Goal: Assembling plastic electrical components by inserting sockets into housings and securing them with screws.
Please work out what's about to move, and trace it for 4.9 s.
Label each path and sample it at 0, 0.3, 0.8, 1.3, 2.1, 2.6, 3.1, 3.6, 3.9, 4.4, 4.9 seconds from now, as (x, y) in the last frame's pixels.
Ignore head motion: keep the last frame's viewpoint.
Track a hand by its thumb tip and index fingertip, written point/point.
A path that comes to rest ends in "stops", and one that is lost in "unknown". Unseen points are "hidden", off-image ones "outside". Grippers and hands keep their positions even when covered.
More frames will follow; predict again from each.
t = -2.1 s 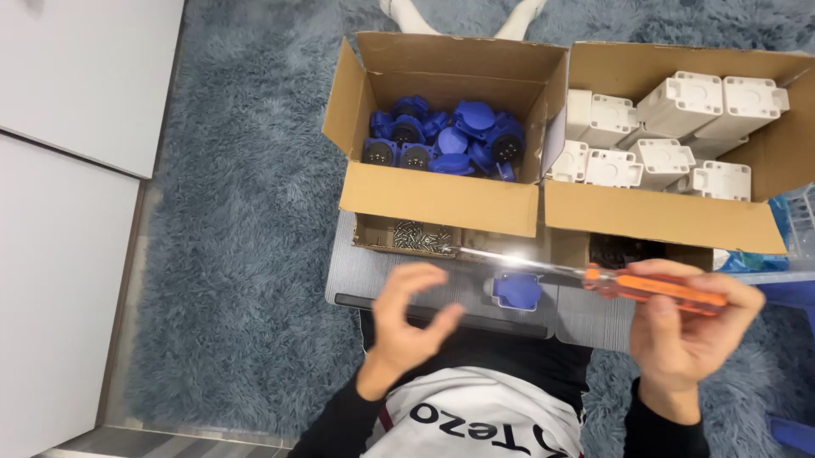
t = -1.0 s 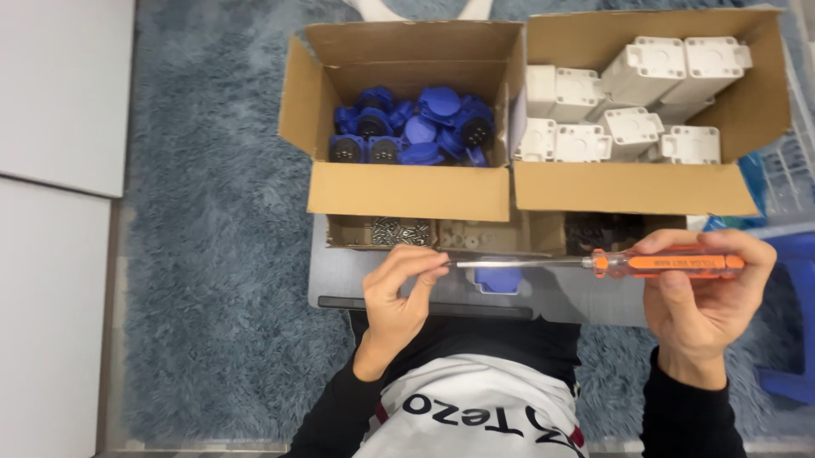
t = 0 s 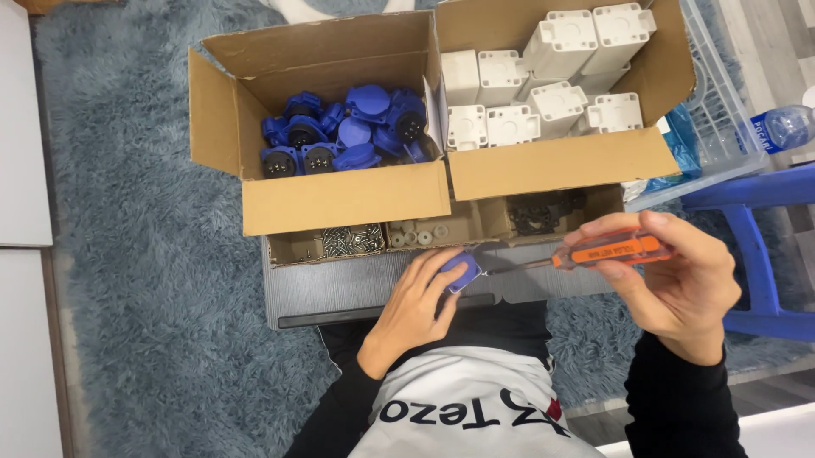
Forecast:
orange-handled screwdriver: (569, 258) (551, 249) (516, 244) (520, 245) (519, 242) (517, 250) (519, 239) (521, 229) (512, 244) (515, 244) (518, 245)
left hand: (454, 293)/(463, 266) (467, 292)/(462, 270) (472, 286)/(459, 270) stops
right hand: (608, 265)/(649, 220) (577, 255)/(606, 209) (531, 267)/(522, 224) (486, 254)/(503, 211) (483, 242)/(497, 211) (539, 250)/(499, 226) (488, 249)/(493, 216) (528, 248)/(498, 197) (514, 257)/(494, 220) (473, 232)/(493, 216) (525, 253)/(501, 218)

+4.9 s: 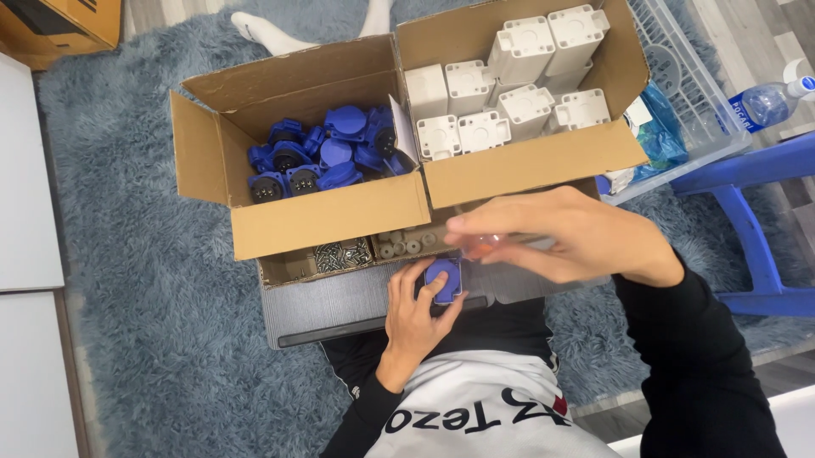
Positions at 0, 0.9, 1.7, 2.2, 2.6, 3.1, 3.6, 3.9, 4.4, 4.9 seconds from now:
orange-handled screwdriver: (479, 248) (481, 252) (475, 251) (472, 253) (471, 251) (477, 246) (469, 255) (471, 254) (499, 262) (403, 268)
right hand: (490, 256)/(455, 224) (501, 252)/(451, 230) (485, 264)/(442, 230) (476, 269)/(456, 233) (479, 267)/(455, 236) (478, 259)/(469, 221) (502, 260)/(473, 233) (476, 266)/(494, 212) (513, 264)/(560, 234) (431, 288)/(430, 266)

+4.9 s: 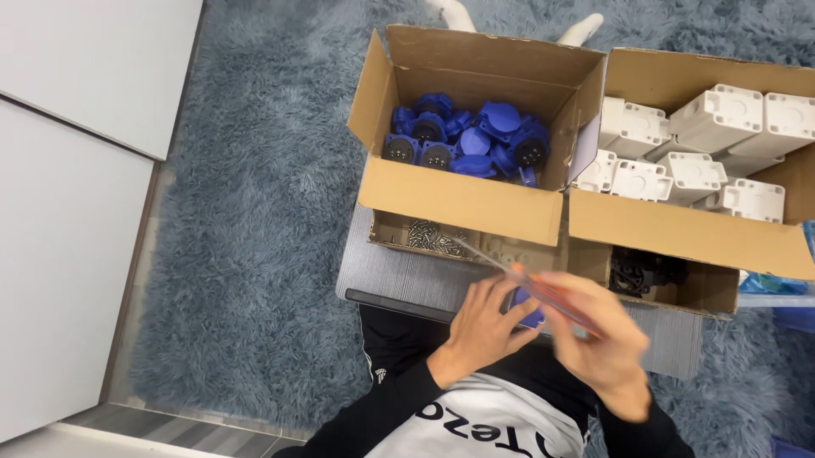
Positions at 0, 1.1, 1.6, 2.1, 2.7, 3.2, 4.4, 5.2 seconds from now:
orange-handled screwdriver: (525, 280) (557, 291) (583, 318) (622, 311) (628, 311) (706, 344) (670, 304) (632, 309)
small metal screw: hidden (451, 235) (458, 254) (464, 259) (473, 266) (527, 321) hidden hidden
left hand: (542, 322)/(539, 298) (452, 285)/(439, 269) (450, 252)/(452, 245) (459, 258)/(458, 256) (468, 271)/(465, 269) (536, 332)/(541, 318) (556, 333)/(547, 306) (548, 336)/(544, 307)
right hand: (543, 311)/(557, 290) (590, 321)/(627, 318) (627, 354)/(674, 356) (697, 343)/(726, 337) (699, 338)/(731, 328) (799, 362)/outside (673, 321)/(729, 282) (599, 286)/(642, 266)

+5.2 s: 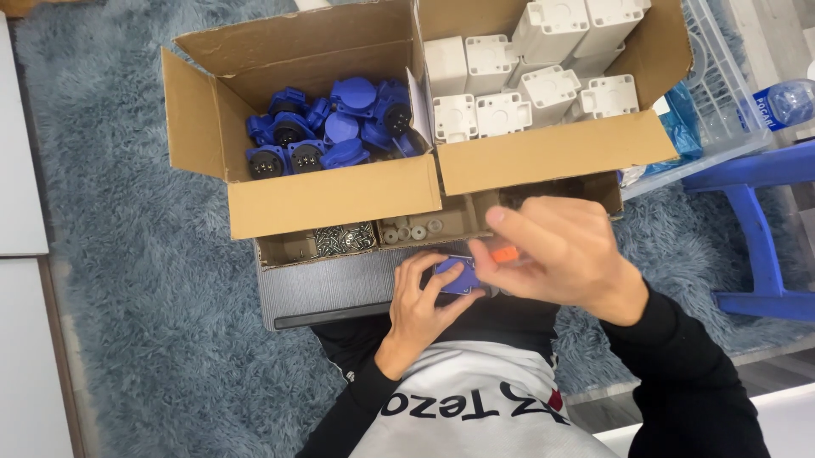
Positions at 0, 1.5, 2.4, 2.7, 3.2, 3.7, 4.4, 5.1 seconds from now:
orange-handled screwdriver: (500, 256) (515, 257) (516, 270) (503, 272) (515, 268) (514, 270) (512, 273) (511, 264)
right hand: (475, 240)/(486, 214) (538, 260)/(514, 236) (537, 276)/(502, 254) (487, 274)/(484, 253) (532, 274)/(494, 261) (474, 280)/(479, 251) (532, 269)/(490, 260) (471, 283)/(494, 229)

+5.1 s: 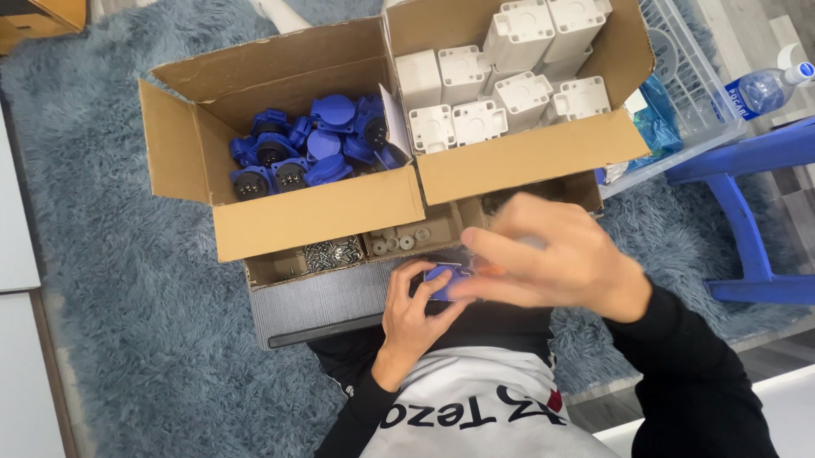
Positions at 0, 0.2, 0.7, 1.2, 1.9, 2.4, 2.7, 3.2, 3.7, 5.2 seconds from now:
orange-handled screwdriver: (486, 268) (497, 274) (492, 277) (486, 280) (492, 277) (495, 275) (501, 284) (583, 269) (500, 262) hidden
white housing with blue socket lid: (446, 282) (447, 283) (448, 283) (448, 282) (440, 282) (447, 282) (446, 284) (436, 291) (382, 317) (394, 288)
left hand: (469, 293)/(447, 273) (471, 294)/(445, 276) (472, 292)/(446, 277) (471, 293)/(445, 276) (460, 289)/(443, 281) (476, 291)/(446, 275) (466, 289)/(445, 277) (443, 305)/(437, 270) (396, 343)/(370, 279) (382, 303)/(381, 314)
right hand: (450, 289)/(467, 235) (513, 274)/(465, 259) (461, 271)/(463, 247) (496, 289)/(466, 263) (460, 278)/(475, 266) (487, 302)/(487, 261) (474, 313)/(498, 272) (603, 270)/(658, 234) (528, 264)/(565, 238) (464, 326)/(454, 283)

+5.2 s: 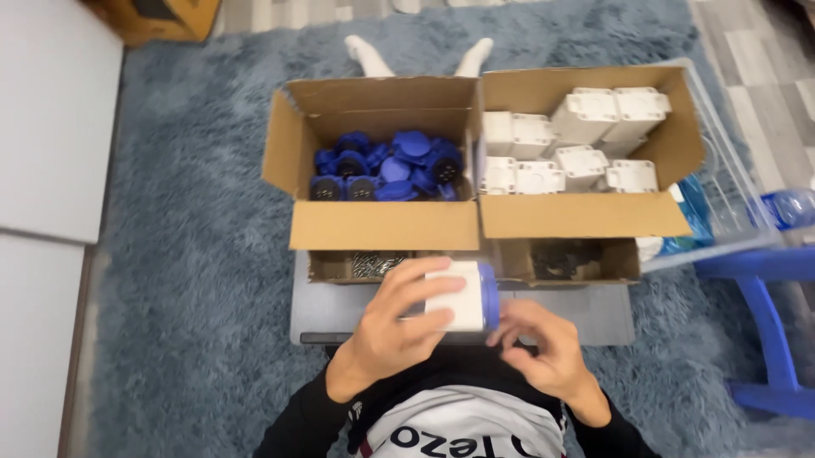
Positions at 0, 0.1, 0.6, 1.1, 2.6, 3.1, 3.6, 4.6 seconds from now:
white housing with blue socket lid: (460, 296) (477, 308) (495, 320) (502, 320) (416, 271) (425, 275) (435, 283) (466, 297)
left hand: (444, 309)/(447, 316) (475, 332)/(468, 332) (480, 368)/(474, 281) (466, 338)/(484, 332) (406, 292)/(400, 236) (443, 313)/(423, 236) (424, 299)/(424, 236) (473, 329)/(439, 269)
right hand: (506, 352)/(500, 311) (540, 352)/(509, 279) (500, 349)/(516, 308) (519, 349)/(512, 279) unknown

